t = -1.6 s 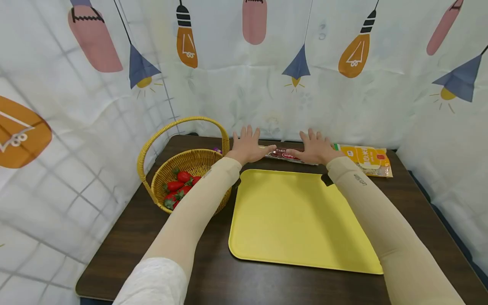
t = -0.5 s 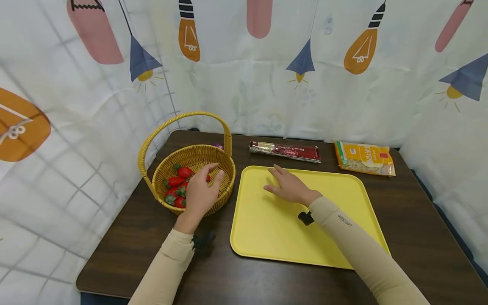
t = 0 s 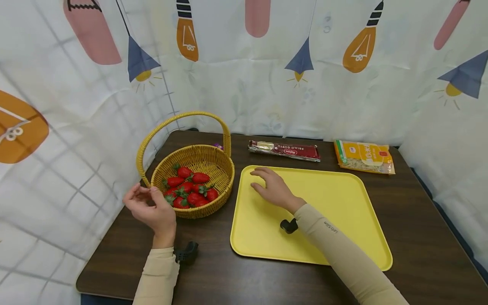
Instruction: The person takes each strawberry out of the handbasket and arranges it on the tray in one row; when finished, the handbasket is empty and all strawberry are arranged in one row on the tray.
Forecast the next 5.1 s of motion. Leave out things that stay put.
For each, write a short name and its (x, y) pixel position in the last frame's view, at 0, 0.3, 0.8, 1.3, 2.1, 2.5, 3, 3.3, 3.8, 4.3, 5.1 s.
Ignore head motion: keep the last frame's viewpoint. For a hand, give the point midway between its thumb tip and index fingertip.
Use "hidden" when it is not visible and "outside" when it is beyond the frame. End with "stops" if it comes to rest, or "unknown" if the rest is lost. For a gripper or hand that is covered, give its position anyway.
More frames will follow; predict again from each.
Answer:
red strawberry: (198, 188) (198, 188) (198, 188) (198, 188) (198, 188) (200, 188) (198, 180) (200, 177) (220, 180) (247, 172) (254, 182)
left hand: (135, 185) (135, 180) (147, 173) stops
right hand: (243, 180) (233, 178) (221, 170) (193, 173) (187, 186) (186, 192) (186, 185) (192, 177) (216, 177) (242, 170) (248, 177)

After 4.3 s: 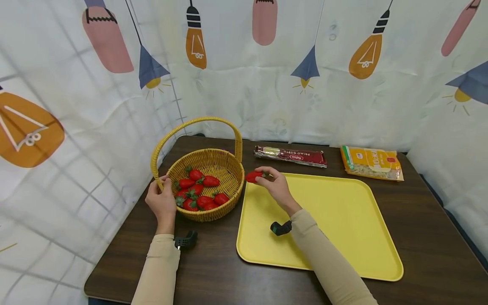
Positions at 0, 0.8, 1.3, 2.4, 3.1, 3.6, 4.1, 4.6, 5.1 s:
red strawberry: (254, 177) (261, 187) (256, 192) (251, 192) stops
right hand: (248, 175) (255, 181) (249, 187) (246, 188) (257, 176) (226, 172) (202, 177) (200, 183) (200, 194)

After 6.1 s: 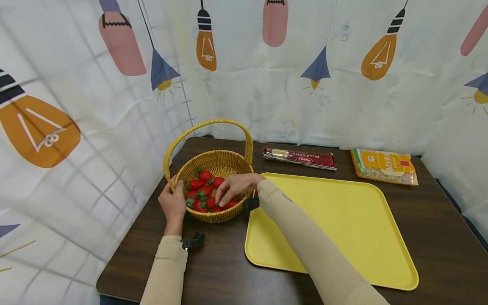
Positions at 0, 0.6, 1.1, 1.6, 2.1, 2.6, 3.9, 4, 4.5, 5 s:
red strawberry: (230, 202) (224, 201) (231, 186) (256, 181) (274, 187) (275, 195) stops
right hand: (210, 205) (208, 203) (219, 187) (247, 181) (265, 184) (267, 192) (266, 194) (266, 193) (270, 189) (260, 178)

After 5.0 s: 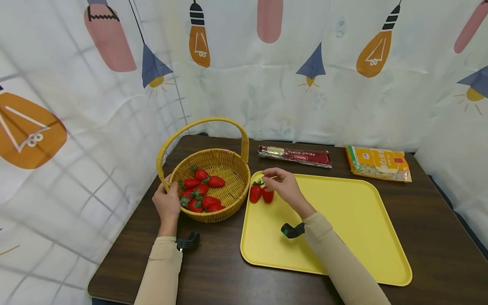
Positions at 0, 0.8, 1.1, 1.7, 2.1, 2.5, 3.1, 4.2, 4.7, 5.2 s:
right hand: (256, 177) (203, 185) (203, 183) (199, 195) (199, 203) (199, 205) (199, 206) (196, 203) stops

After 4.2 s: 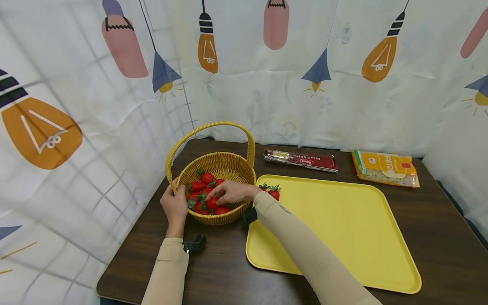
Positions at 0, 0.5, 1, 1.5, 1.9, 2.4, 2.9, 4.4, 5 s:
red strawberry: (213, 203) (212, 207) (213, 204) (217, 192) (225, 189) (241, 186) (261, 187) (290, 199) (286, 199)
right hand: (202, 204) (202, 209) (200, 206) (205, 190) (213, 186) (231, 183) (250, 184) (281, 195) (278, 198)

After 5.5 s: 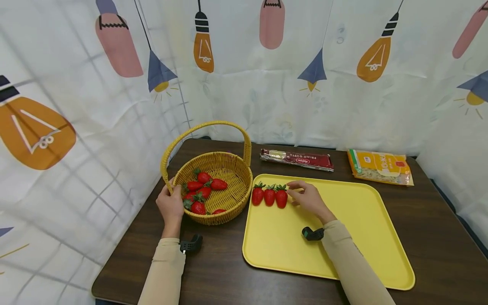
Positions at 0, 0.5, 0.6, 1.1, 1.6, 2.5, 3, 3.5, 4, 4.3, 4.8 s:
red strawberry: (219, 212) (219, 212) (219, 212) (219, 212) (219, 212) (219, 212) (217, 212) (215, 211) (216, 209) (217, 203) (224, 187)
right hand: (280, 190) (262, 178) (251, 179) (212, 188) (208, 193) (207, 211) (207, 215) (205, 211) (207, 211) (204, 204) (213, 188)

